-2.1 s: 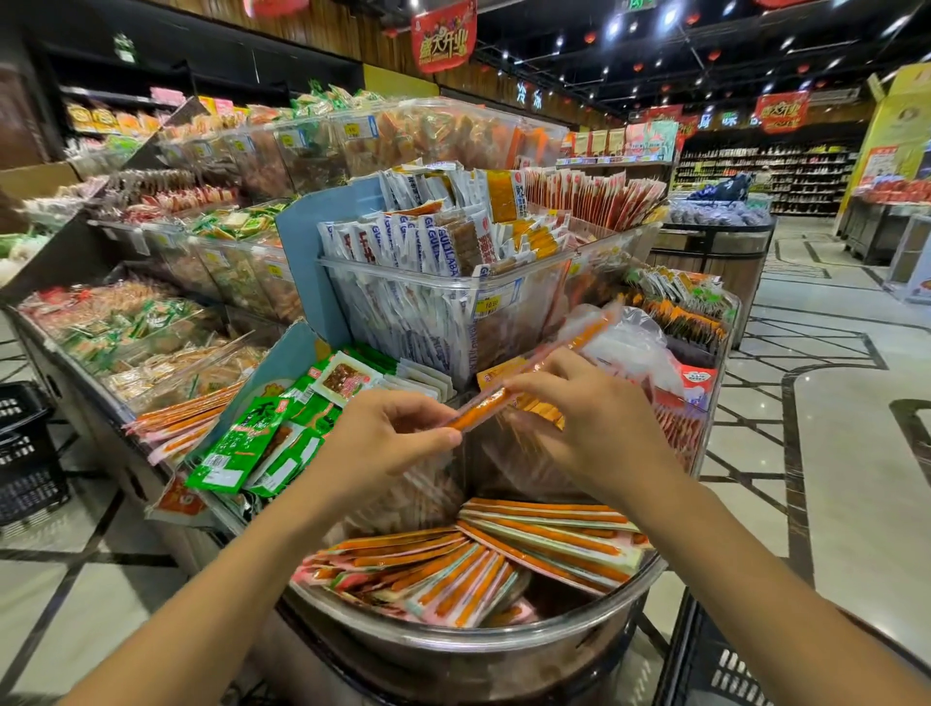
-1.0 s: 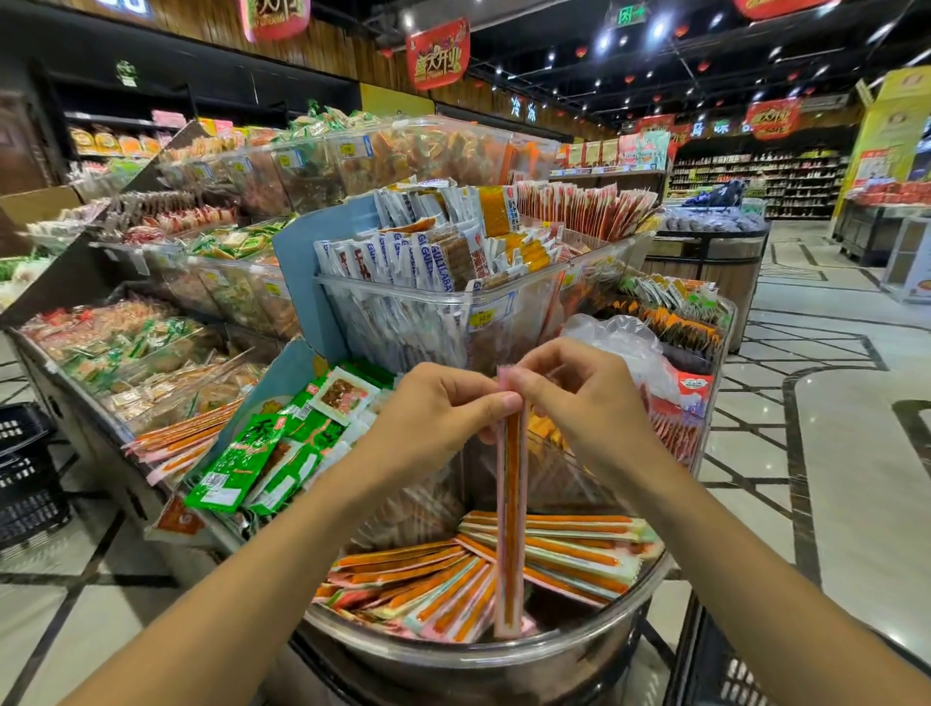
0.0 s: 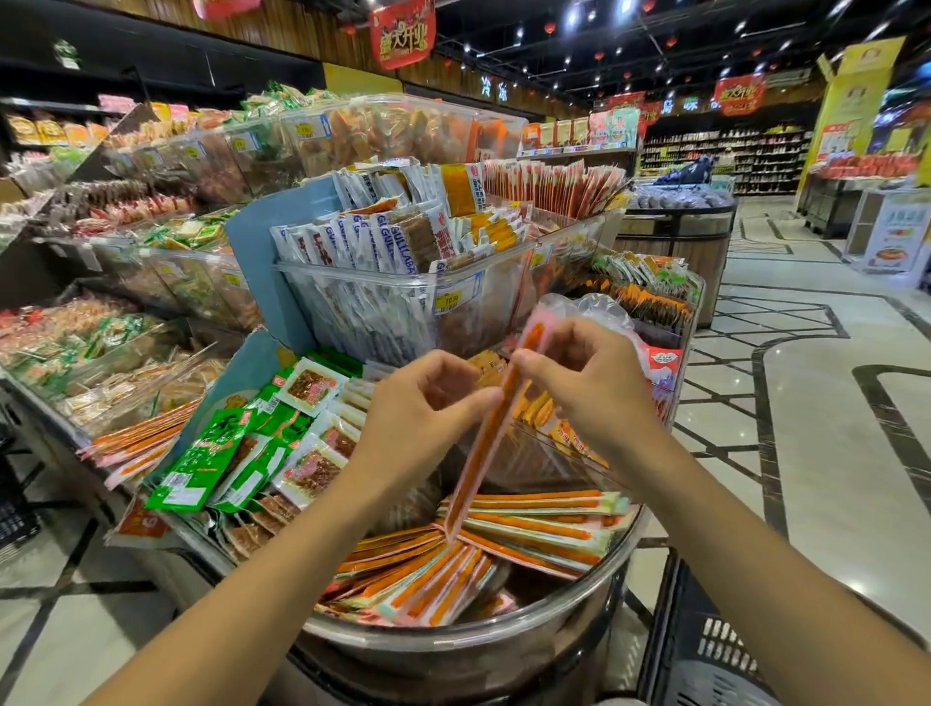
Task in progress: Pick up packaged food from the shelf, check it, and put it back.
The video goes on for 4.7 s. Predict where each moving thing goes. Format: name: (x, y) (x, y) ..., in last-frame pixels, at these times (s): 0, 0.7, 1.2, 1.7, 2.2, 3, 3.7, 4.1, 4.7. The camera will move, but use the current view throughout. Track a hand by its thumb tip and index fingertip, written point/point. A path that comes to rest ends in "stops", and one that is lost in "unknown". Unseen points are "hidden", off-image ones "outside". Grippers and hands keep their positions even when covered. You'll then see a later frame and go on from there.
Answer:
pink-edged orange snack stick packet: (498, 418) (552, 472) (527, 497) stops
green-edged orange snack stick packet: hidden hidden hidden hidden hidden hidden (394, 462) (441, 441) (459, 424)
left hand: (498, 390)/(482, 383) (486, 475)/(490, 472) (477, 476)/(486, 464) (358, 448)/(357, 432) (355, 447)/(357, 432) (355, 446)/(357, 431) (359, 446)/(362, 444) (470, 454)/(467, 440) (463, 469)/(468, 468)
right hand: (514, 353)/(530, 360) (560, 463)/(578, 459) (565, 479)/(589, 468) (408, 522)/(402, 513) (371, 571)/(353, 561) (375, 598)/(366, 584) (437, 393)/(455, 400) (474, 355)/(483, 388) (479, 375)/(476, 390)

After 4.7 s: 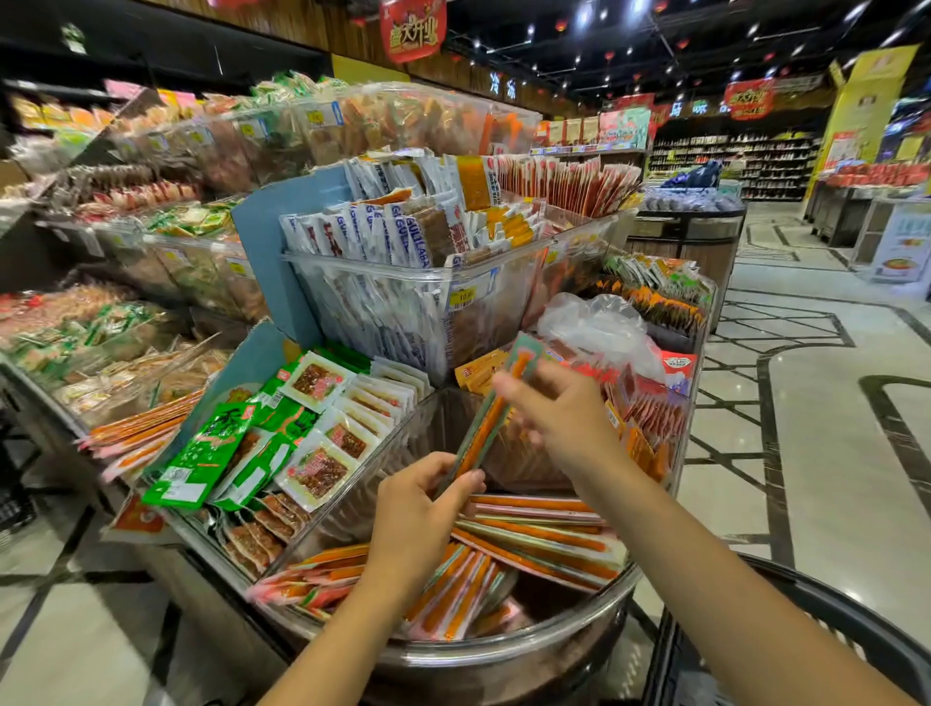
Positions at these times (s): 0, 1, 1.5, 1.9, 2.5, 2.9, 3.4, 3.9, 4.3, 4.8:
green-edged orange snack stick packet: (483, 429) (522, 399) (458, 500) (525, 480) (577, 478) (569, 499) (539, 503) stops
left hand: (477, 473)/(482, 473) (436, 467)/(431, 461) (456, 411)/(445, 424) (530, 490)/(507, 478) (514, 474)/(508, 458) (494, 495)/(516, 487) (363, 442)/(369, 421) (365, 454)/(364, 436) stops
right hand: (498, 376)/(494, 391) (517, 394)/(510, 439) (440, 383)/(445, 368) (516, 344)/(536, 364) (606, 439)/(605, 442) (620, 480)/(622, 468) (446, 506)/(435, 505) (445, 595)/(410, 586) (435, 608)/(405, 581) (417, 606)/(415, 579)

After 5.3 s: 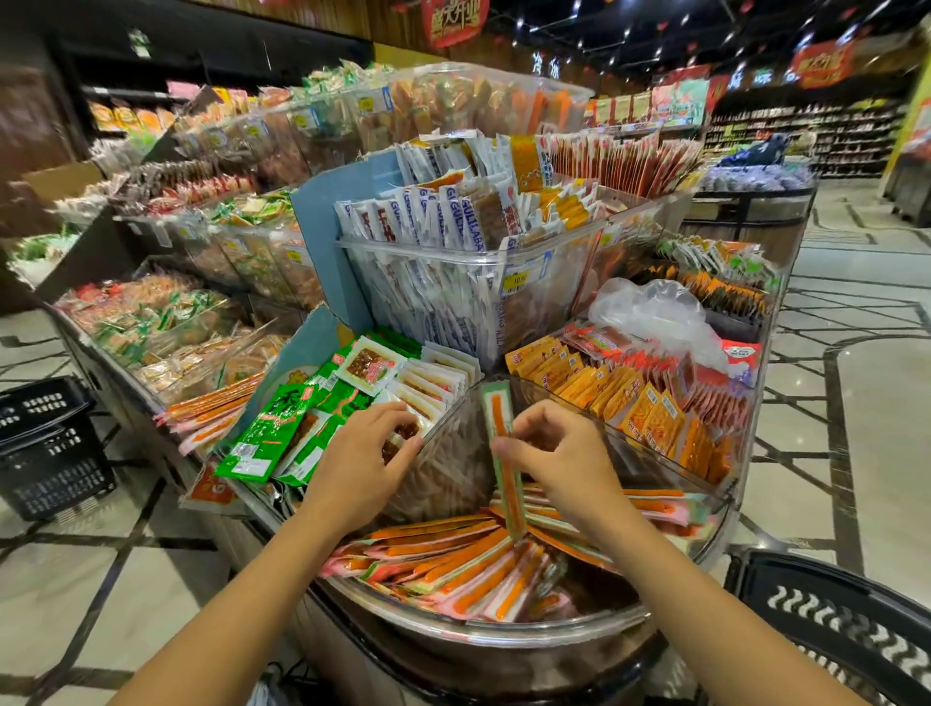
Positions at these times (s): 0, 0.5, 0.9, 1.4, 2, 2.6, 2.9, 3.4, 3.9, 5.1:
green-edged orange snack stick packet: (505, 460) (564, 411) (563, 406) (539, 413) (577, 384) (571, 388) (588, 390) (619, 452) (670, 478) (605, 499)
left hand: (420, 437)/(418, 420) (545, 485)/(546, 478) (538, 503)/(536, 504) (530, 489)/(532, 492) (510, 478)/(508, 473) (485, 406)/(485, 397) (550, 492)/(545, 494) (514, 493)/(504, 472) (539, 460)/(539, 456) (447, 450)/(451, 406)
right hand: (492, 443)/(510, 440) (561, 344)/(572, 351) (610, 301)/(595, 328) (546, 392)/(550, 410) (560, 407)/(582, 401) (556, 390)/(569, 393) (567, 388)/(578, 398) (672, 389)/(654, 395) (652, 463)/(662, 461) (512, 608)/(493, 576)

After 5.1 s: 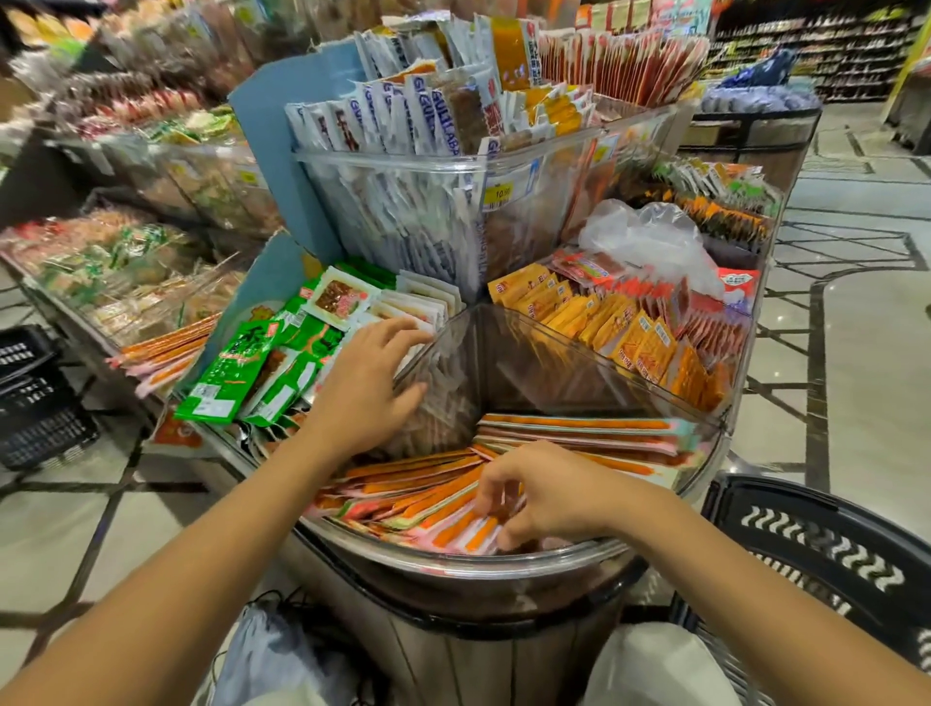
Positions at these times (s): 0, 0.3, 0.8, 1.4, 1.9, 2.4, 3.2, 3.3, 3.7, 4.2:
pink-edged orange snack stick packet: hidden hidden (485, 535) (510, 526) (502, 520) (542, 406) (510, 397) (512, 395) (528, 333) (470, 324)
left hand: (426, 385)/(429, 338) (428, 384)/(429, 337) (425, 384)/(428, 337) (427, 385)/(429, 336) (425, 386)/(429, 336) (527, 403)/(539, 402) (522, 417)/(533, 411) (526, 420)/(535, 410) (509, 421)/(502, 414) (435, 320)/(416, 310)
right hand: (495, 539)/(476, 510) (489, 541)/(469, 509) (477, 542)/(467, 526) (466, 475)/(483, 472) (477, 525)/(460, 511) (560, 272)/(552, 290) (517, 339)/(516, 352) (517, 352)/(520, 361) (564, 296)/(591, 296) (521, 352)/(524, 348)

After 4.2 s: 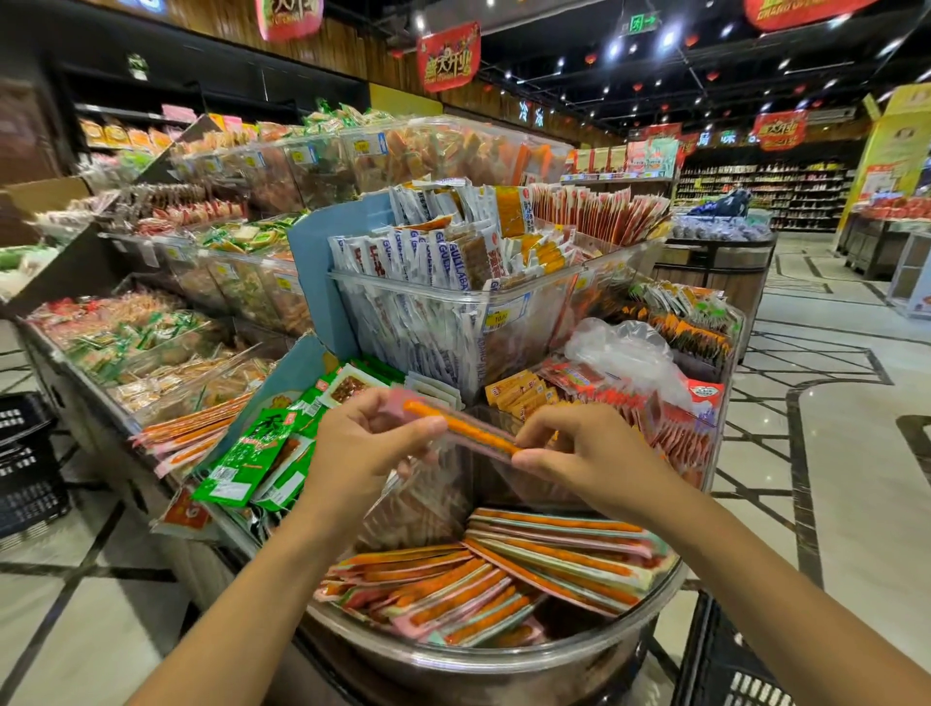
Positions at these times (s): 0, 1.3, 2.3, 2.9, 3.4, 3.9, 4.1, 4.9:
pink-edged orange snack stick packet: (473, 432) (569, 452) (590, 493) (574, 517) stops
left hand: (444, 426)/(429, 416) (506, 504)/(499, 493) (518, 502)/(521, 490) (496, 510)/(506, 494) (430, 453)/(435, 439) (412, 471)/(406, 447) (411, 471)/(407, 447) (502, 448)/(503, 443)
right hand: (513, 455)/(515, 452) (660, 404)/(638, 421) (681, 491)/(662, 465) (637, 512)/(643, 508) (499, 520)/(495, 508) (453, 619)/(432, 590) (447, 616)/(440, 596) (527, 421)/(533, 449)

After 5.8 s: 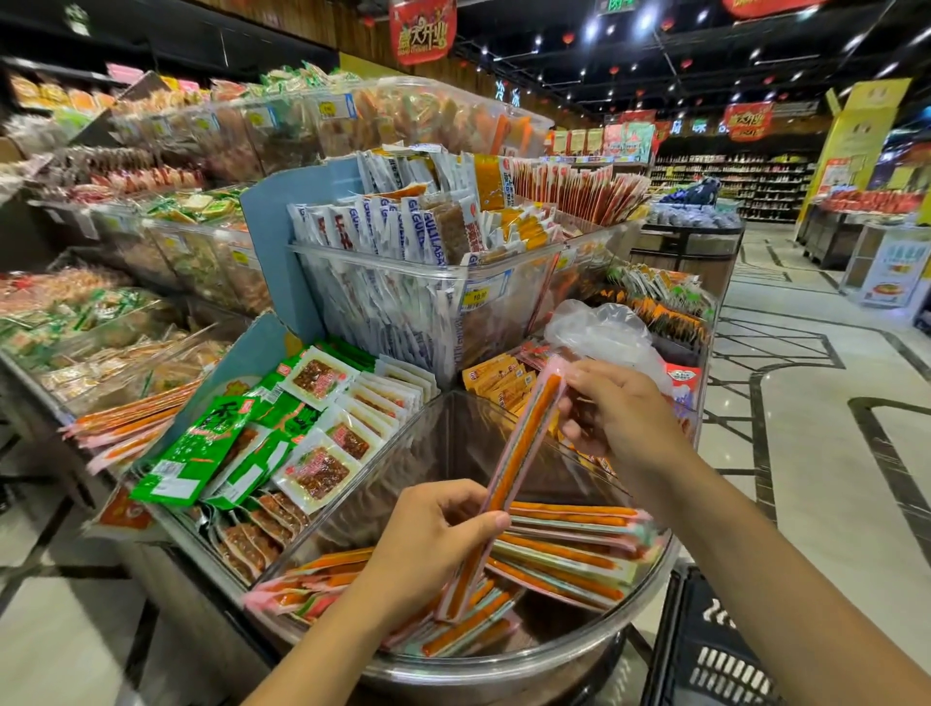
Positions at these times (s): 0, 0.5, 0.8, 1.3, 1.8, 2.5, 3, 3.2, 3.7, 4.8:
pink-edged orange snack stick packet: (506, 483) (528, 440) (529, 400) (468, 443) (538, 435) (557, 434) (556, 480) (549, 483) (553, 500) (549, 506)
left hand: (508, 512)/(513, 516) (513, 528)/(508, 500) (466, 482)/(460, 475) (418, 410)/(416, 401) (508, 519)/(511, 523) (492, 524)/(497, 507) (487, 492)/(502, 477) (487, 481)/(500, 474) (502, 482)/(509, 479) (390, 468)/(398, 421)
right hand: (565, 372)/(551, 392) (548, 390)/(546, 413) (570, 378)/(597, 421) (476, 454)/(482, 456) (578, 361)/(575, 368) (640, 357)/(631, 355) (600, 442)/(603, 436) (584, 477)/(589, 476) (593, 486)/(600, 483) (415, 589)/(388, 574)

